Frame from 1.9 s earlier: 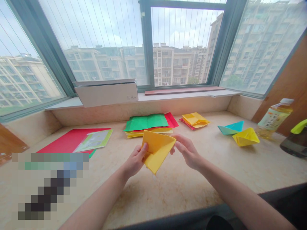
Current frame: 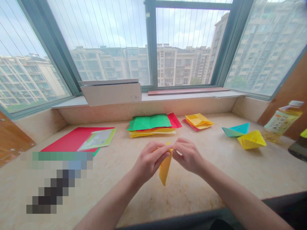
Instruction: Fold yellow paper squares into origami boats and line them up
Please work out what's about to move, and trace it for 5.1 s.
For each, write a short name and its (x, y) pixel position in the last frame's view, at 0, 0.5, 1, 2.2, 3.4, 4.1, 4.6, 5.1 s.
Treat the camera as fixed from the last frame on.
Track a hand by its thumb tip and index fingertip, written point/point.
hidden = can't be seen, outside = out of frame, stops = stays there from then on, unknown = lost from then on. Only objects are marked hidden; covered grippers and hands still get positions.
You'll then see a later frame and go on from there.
golden yellow origami paper: (166, 163) (166, 161) (166, 162) (163, 135) (161, 136) (163, 144) (163, 151) (164, 148)
left hand: (167, 155)/(173, 149) (164, 154)/(168, 153) (165, 155)/(168, 155) (161, 148)/(147, 127) (152, 139)/(152, 139) (157, 145)/(155, 135) (161, 156)/(166, 145) (164, 153)/(159, 166)
right hand: (171, 151)/(172, 157) (170, 157)/(167, 157) (169, 156)/(166, 157) (181, 130)/(176, 136) (175, 141)/(174, 147) (171, 145)/(166, 139) (172, 151)/(164, 149) (171, 146)/(173, 155)

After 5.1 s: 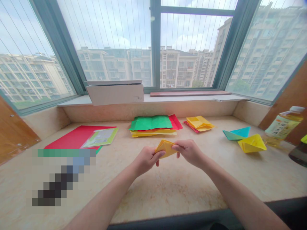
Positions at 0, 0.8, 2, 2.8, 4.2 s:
golden yellow origami paper: (166, 148) (165, 144) (168, 150) (171, 143) (161, 133)
left hand: (165, 152)/(160, 165) (162, 146)/(164, 159) (166, 152)/(166, 166) (162, 150)/(159, 163) (151, 143)/(149, 154)
right hand: (172, 146)/(174, 155) (178, 144)/(177, 160) (179, 146)/(176, 162) (179, 147)/(173, 155) (191, 128)/(197, 125)

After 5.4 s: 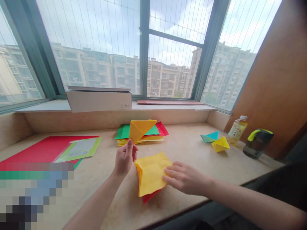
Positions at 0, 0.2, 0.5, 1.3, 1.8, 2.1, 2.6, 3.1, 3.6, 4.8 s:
golden yellow origami paper: (140, 130) (156, 142) (158, 145) (146, 138) (145, 138) (145, 136) (147, 136) (144, 137) (144, 139) (148, 136)
teal paper boat: (210, 137) (210, 137) (210, 137) (191, 124) stops
lemon yellow paper boat: (221, 144) (221, 144) (221, 144) (221, 144) (221, 144) (221, 144) (216, 140) (224, 132) (207, 127) (199, 124)
left hand: (132, 141)/(138, 152) (147, 149)/(146, 161) (149, 150)/(147, 162) (138, 148)/(141, 157) (137, 148)/(139, 159) (137, 147)/(140, 157) (139, 147)/(141, 157) (139, 147)/(140, 157) (139, 147)/(140, 159) (139, 145)/(142, 155)
right hand: (169, 181)/(167, 181) (161, 189)/(158, 178) (196, 137)/(197, 136) (195, 128)/(195, 128) (192, 128)/(192, 126) (199, 129)/(201, 131) (211, 137)/(207, 135) (207, 137)/(207, 138) (213, 131)/(210, 130) (200, 120)/(198, 118)

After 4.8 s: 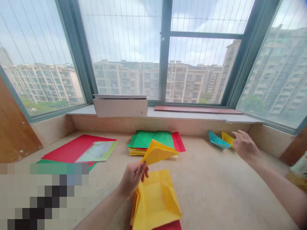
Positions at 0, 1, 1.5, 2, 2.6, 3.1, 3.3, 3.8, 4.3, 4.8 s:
golden yellow origami paper: (157, 152) (158, 159) (158, 170) (157, 168) (157, 170) (156, 167) (158, 171) (156, 178) (160, 181) (163, 183)
left hand: (145, 163)/(148, 174) (151, 170)/(153, 154) (162, 187)/(164, 184) (153, 174)/(159, 178) (154, 181)/(160, 173) (161, 184)/(165, 169) (162, 187)/(166, 174) (155, 176)/(157, 168) (158, 177)/(158, 169) (157, 177)/(155, 169)
right hand: (234, 137)/(230, 133) (164, 165)/(165, 166) (155, 182)/(159, 181) (167, 170)/(164, 163) (165, 180)/(164, 169) (161, 177)/(164, 156) (164, 173)/(160, 178) (160, 179)/(155, 170) (161, 177)/(161, 174) (166, 174)/(164, 171)

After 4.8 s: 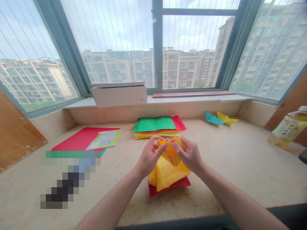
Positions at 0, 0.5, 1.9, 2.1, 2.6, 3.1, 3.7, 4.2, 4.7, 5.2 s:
golden yellow origami paper: (171, 151) (172, 150) (176, 153) (176, 155) (172, 159) (173, 161) (174, 160) (177, 155) (173, 145) (172, 143)
left hand: (167, 145)/(163, 142) (167, 148)/(162, 142) (169, 160)/(173, 158) (156, 140)/(168, 145) (170, 152)/(175, 154) (172, 154)/(172, 153) (175, 156)/(173, 160) (182, 164)/(176, 169) (177, 153)/(176, 150) (173, 148)/(174, 150)
right hand: (174, 144)/(171, 143) (177, 142)/(174, 140) (187, 143)/(179, 139) (186, 142)/(175, 142) (181, 146)/(171, 144) (180, 143)/(173, 143) (184, 138)/(177, 141) (183, 133)/(180, 140) (180, 133)/(175, 140) (175, 138)/(173, 146)

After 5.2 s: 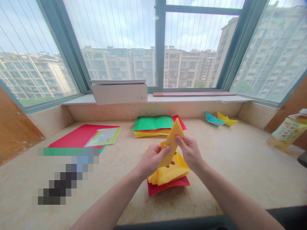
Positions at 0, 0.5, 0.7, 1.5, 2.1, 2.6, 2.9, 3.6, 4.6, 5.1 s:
golden yellow origami paper: (172, 142) (175, 144) (175, 142) (175, 143) (174, 141) (174, 138) (168, 141) (167, 140) (166, 140) (162, 144)
left hand: (173, 148)/(174, 150) (172, 152)/(169, 157) (171, 152)/(168, 159) (173, 153)/(170, 161) (172, 153)/(169, 157) (164, 143)/(167, 150) (163, 144)/(163, 156) (157, 139)/(162, 149) (160, 140)/(165, 157) (163, 145)/(164, 159)
right hand: (176, 137)/(173, 145) (181, 136)/(173, 137) (185, 132)/(175, 132) (178, 136)/(168, 143) (172, 140)/(168, 143) (180, 136)/(169, 133) (182, 134)/(175, 130) (192, 128)/(175, 134) (177, 139)/(174, 151) (171, 145)/(169, 160)

